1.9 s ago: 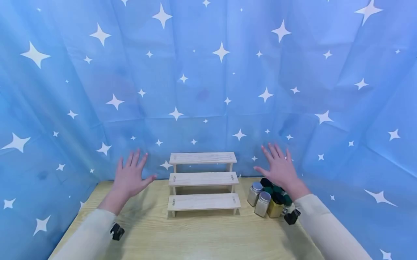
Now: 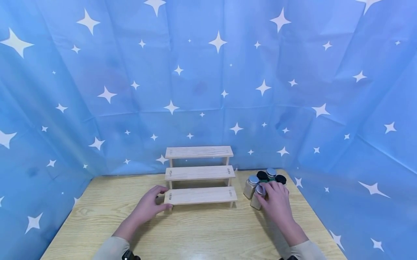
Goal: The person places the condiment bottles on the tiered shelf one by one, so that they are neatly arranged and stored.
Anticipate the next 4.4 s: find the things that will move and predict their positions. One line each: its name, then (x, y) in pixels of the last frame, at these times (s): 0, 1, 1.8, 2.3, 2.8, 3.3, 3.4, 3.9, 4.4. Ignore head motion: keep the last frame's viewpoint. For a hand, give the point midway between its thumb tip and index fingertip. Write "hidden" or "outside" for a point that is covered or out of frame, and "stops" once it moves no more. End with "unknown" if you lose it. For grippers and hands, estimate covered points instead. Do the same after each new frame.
silver-lidded jar of beige powder: (258, 197) (253, 185) (221, 155) (199, 143) (182, 145) (178, 145) stops
right hand: (263, 191) (258, 173) (224, 144) (201, 130) (183, 133) (179, 135) (179, 135) (188, 138) (213, 148)

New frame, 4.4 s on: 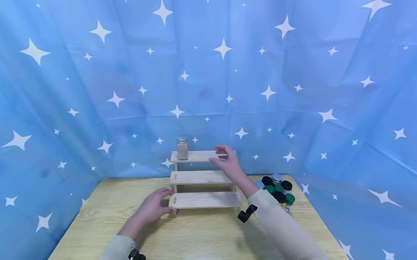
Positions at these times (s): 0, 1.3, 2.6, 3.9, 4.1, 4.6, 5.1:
green-capped bottle with black and white label: (289, 202) hidden (291, 201) (239, 153) (228, 149) (212, 147) (208, 147)
right hand: (217, 152) (280, 185) (296, 194) (243, 146) (232, 142) (216, 137) (211, 139)

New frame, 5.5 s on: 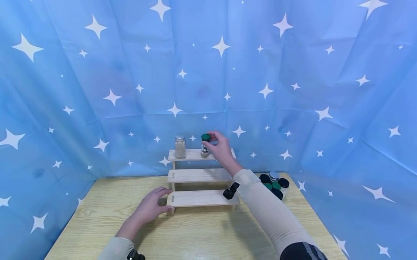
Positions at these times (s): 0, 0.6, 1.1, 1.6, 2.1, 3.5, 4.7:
black-lidded jar of yellow powder: (271, 204) (271, 204) (271, 204) (271, 204) (273, 201) (267, 189) (233, 151)
right hand: (208, 138) (229, 152) (257, 171) (279, 187) (279, 193) (273, 183) (237, 146)

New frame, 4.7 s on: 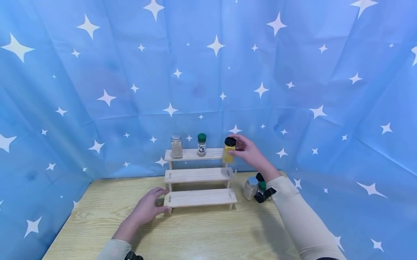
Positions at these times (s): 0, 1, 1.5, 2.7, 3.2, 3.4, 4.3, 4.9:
black-lidded jar of yellow powder: (229, 150) (220, 144) stops
right hand: (234, 145) (224, 137) (224, 138) (249, 166) (252, 179) (252, 182) (252, 185) (251, 175)

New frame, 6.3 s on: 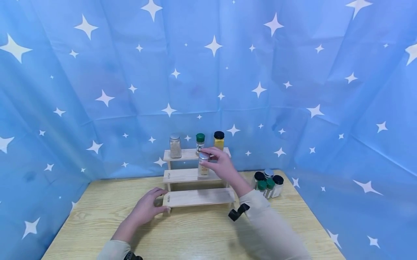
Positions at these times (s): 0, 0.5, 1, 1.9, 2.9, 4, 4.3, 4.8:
silver-lidded jar with orange label: (203, 165) (188, 165) (180, 167) (176, 167) stops
green-capped bottle with white label: (261, 188) (261, 188) (261, 188) (261, 188) hidden (260, 190) (259, 190) (255, 181)
right hand: (205, 156) (189, 156) (180, 157) (183, 160) (247, 180) (265, 185) (265, 186) (259, 174)

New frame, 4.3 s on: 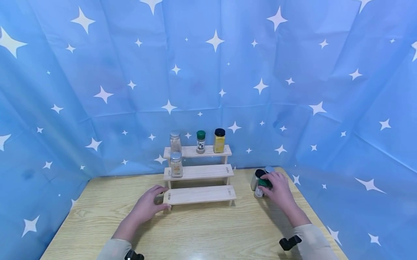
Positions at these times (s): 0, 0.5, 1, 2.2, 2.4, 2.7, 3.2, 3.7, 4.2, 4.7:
green-capped bottle with white label: (261, 188) (257, 179) (243, 171) (207, 163) (203, 164) stops
right hand: (266, 183) (260, 172) (247, 164) (209, 155) (206, 156) (204, 156) (207, 156) (240, 170) (265, 175) (272, 179)

